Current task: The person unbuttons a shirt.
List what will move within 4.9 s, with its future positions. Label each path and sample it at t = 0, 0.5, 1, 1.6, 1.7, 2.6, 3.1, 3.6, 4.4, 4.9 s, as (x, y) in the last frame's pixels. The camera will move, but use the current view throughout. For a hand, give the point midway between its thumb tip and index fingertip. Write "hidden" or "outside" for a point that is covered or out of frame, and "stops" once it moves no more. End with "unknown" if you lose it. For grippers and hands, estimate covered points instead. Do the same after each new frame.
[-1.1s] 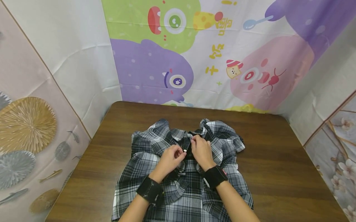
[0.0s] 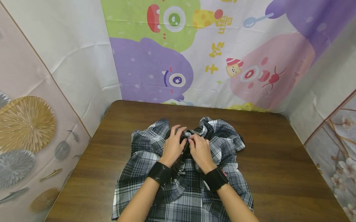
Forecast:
left hand: (184, 132) (183, 134) (183, 134) (184, 134) (184, 134) (185, 137) (184, 138) (184, 138) (184, 142) (184, 141)

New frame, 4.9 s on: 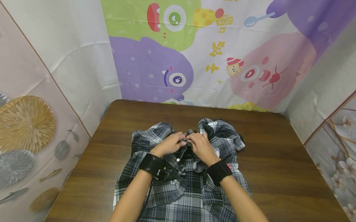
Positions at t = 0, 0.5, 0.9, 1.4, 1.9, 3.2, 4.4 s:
gray plaid shirt: (185, 173) (185, 173) (186, 174) (186, 174) (186, 174) (186, 173) (185, 165)
left hand: (184, 141) (184, 141) (181, 140) (179, 140) (174, 129) (169, 131) (175, 129)
right hand: (185, 138) (187, 137) (192, 139) (187, 142) (194, 127) (202, 123) (188, 134)

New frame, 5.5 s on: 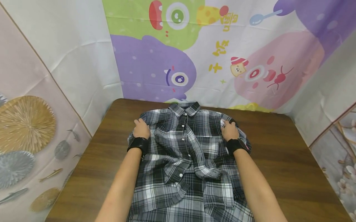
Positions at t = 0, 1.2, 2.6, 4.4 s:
left hand: (145, 122) (143, 123) (171, 146) (152, 203)
right hand: (219, 124) (221, 130) (203, 146) (181, 187)

